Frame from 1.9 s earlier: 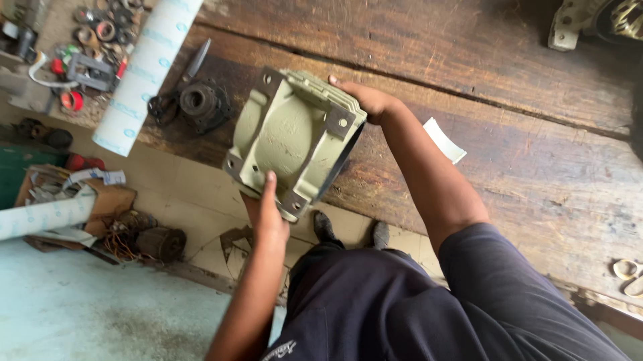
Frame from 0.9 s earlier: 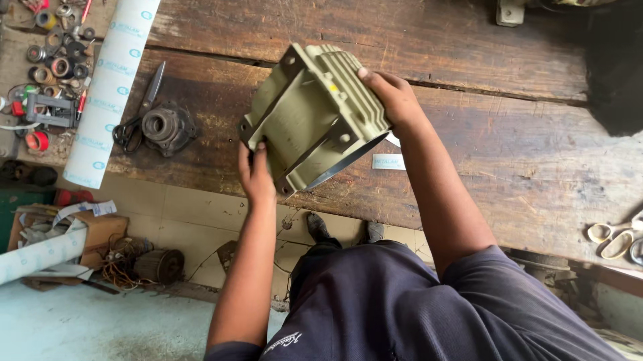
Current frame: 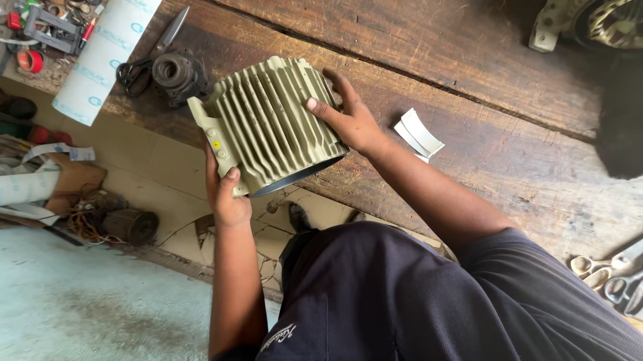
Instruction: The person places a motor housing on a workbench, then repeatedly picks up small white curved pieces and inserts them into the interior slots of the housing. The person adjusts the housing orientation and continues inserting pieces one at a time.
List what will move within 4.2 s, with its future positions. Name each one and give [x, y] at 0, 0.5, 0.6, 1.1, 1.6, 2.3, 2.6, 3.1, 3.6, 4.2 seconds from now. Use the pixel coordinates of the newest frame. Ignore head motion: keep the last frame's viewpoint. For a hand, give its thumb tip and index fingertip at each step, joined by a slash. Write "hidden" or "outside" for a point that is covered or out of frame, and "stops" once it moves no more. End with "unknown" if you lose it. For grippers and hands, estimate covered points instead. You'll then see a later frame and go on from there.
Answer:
green finned motor housing: [273, 125] [292, 113] [295, 112] [274, 120] [294, 94] [324, 106] [320, 104] [313, 107] stops
small white insulation paper strip: [423, 157] [423, 157] [423, 157] [423, 157] [423, 157] [423, 157] [423, 157] [423, 157] [395, 154] [386, 176]
left hand: [235, 173]/[211, 124] [263, 152]/[225, 102] [265, 148]/[225, 98] [233, 162]/[211, 108] [234, 100]/[240, 56] [339, 39]/outside [324, 146]/[298, 75] [269, 184]/[237, 169] [348, 201]/[348, 198] [349, 195]/[352, 189]
right hand: [311, 104]/[328, 70] [347, 71]/[352, 72] [348, 70]/[346, 73] [326, 87]/[335, 89] [344, 52]/[353, 42] [285, 207]/[320, 154] [280, 223]/[310, 155] [360, 216]/[361, 203] [396, 163]/[400, 141] [384, 187]/[386, 159]

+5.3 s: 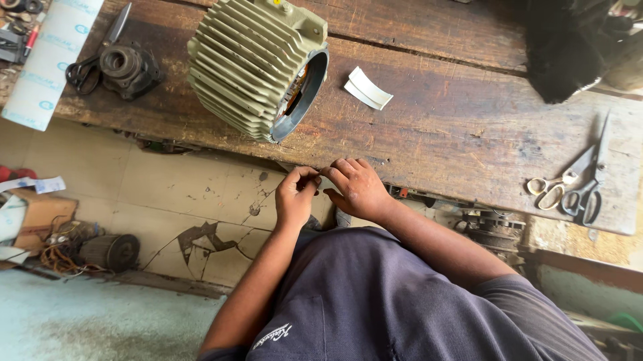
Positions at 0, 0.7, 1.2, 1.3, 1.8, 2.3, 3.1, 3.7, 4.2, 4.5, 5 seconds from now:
small white insulation paper strip: [329, 183] [327, 181] [332, 180] [330, 180] [319, 175] [326, 173] [328, 169] [324, 169] [322, 170] [322, 175] [331, 173]
left hand: [317, 179]/[316, 176] [321, 184]/[320, 179] [322, 181]/[322, 177] [321, 182]/[319, 178] [306, 174]/[306, 171] [311, 164]/[311, 161] [316, 164]/[315, 156] [312, 169]/[313, 165] [309, 167]/[309, 162] [308, 167]/[307, 163] [320, 164]/[320, 160]
right hand: [329, 194]/[323, 172] [326, 194]/[320, 173] [329, 189]/[326, 167] [326, 190]/[322, 168] [312, 187]/[309, 163] [315, 183]/[313, 158] [318, 179]/[316, 156] [317, 179]/[314, 155] [315, 181]/[314, 155] [313, 183]/[312, 159] [325, 181]/[324, 157]

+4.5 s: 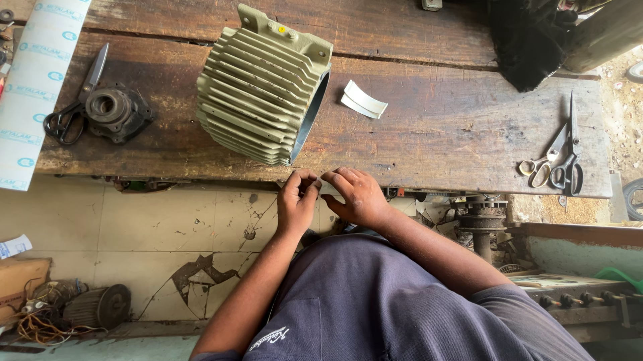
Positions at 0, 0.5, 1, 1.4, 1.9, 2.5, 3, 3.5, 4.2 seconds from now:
small white insulation paper strip: [330, 189] [340, 185] [343, 174] [339, 165] [344, 160] [344, 164] [342, 165] [345, 163] [349, 164]
left hand: [317, 183]/[316, 179] [328, 179]/[327, 175] [327, 175]/[327, 171] [320, 167]/[320, 161] [326, 166]/[324, 158] [328, 173]/[326, 168] [322, 169]/[325, 166] [328, 164]/[326, 158] [330, 164]/[328, 158]
right hand: [327, 199]/[324, 175] [338, 195]/[335, 171] [348, 182]/[342, 162] [342, 174]/[339, 152] [348, 167]/[344, 149] [350, 170]/[348, 148] [344, 175]/[344, 151] [347, 173]/[345, 150] [349, 172]/[346, 151]

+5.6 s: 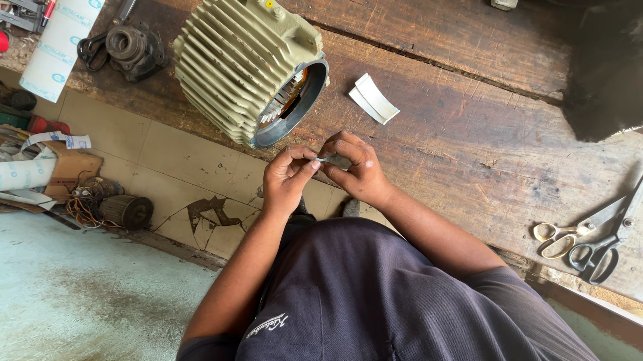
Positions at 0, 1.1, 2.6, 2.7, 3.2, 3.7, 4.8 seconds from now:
small white insulation paper strip: [334, 160] [330, 146] [326, 170] [326, 170] [325, 166] [325, 167] [329, 169]
left hand: [315, 165]/[313, 159] [327, 174]/[323, 170] [315, 167]/[314, 160] [314, 167]/[313, 160] [317, 168]/[315, 163] [318, 168]/[317, 165] [317, 164]/[316, 159]
right hand: [319, 167]/[323, 157] [341, 146]/[341, 128] [325, 181]/[320, 158] [325, 180]/[318, 157] [329, 176]/[323, 155] [331, 173]/[324, 156] [325, 180]/[325, 158]

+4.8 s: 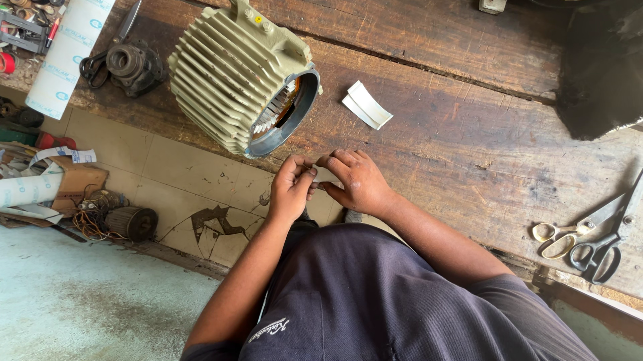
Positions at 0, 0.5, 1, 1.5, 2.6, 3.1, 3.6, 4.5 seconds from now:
left hand: [314, 171]/[313, 166] [312, 173]/[311, 171] [308, 176]/[309, 169] [312, 177]/[309, 168] [295, 181]/[293, 169] stops
right hand: [321, 187]/[320, 165] [319, 188]/[317, 165] [319, 183]/[317, 165] [318, 181]/[318, 164] [283, 126]/[287, 117] [286, 126]/[288, 115] [290, 142]/[287, 122] [282, 130]/[284, 122]

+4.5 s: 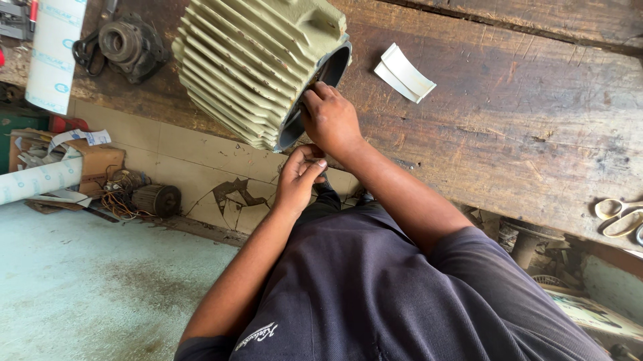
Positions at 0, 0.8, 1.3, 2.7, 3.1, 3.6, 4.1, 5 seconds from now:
left hand: [322, 162]/[321, 152] [322, 162]/[321, 152] [320, 163]/[320, 152] [314, 163]/[290, 132] [313, 164]/[287, 133] [313, 166]/[287, 135] [316, 166]/[290, 135] [293, 166]/[277, 147]
right hand: [305, 109]/[307, 99] [308, 110]/[315, 104] [307, 111]/[311, 104] [305, 104]/[309, 99] [302, 101]/[308, 96] [295, 97]/[298, 94] stops

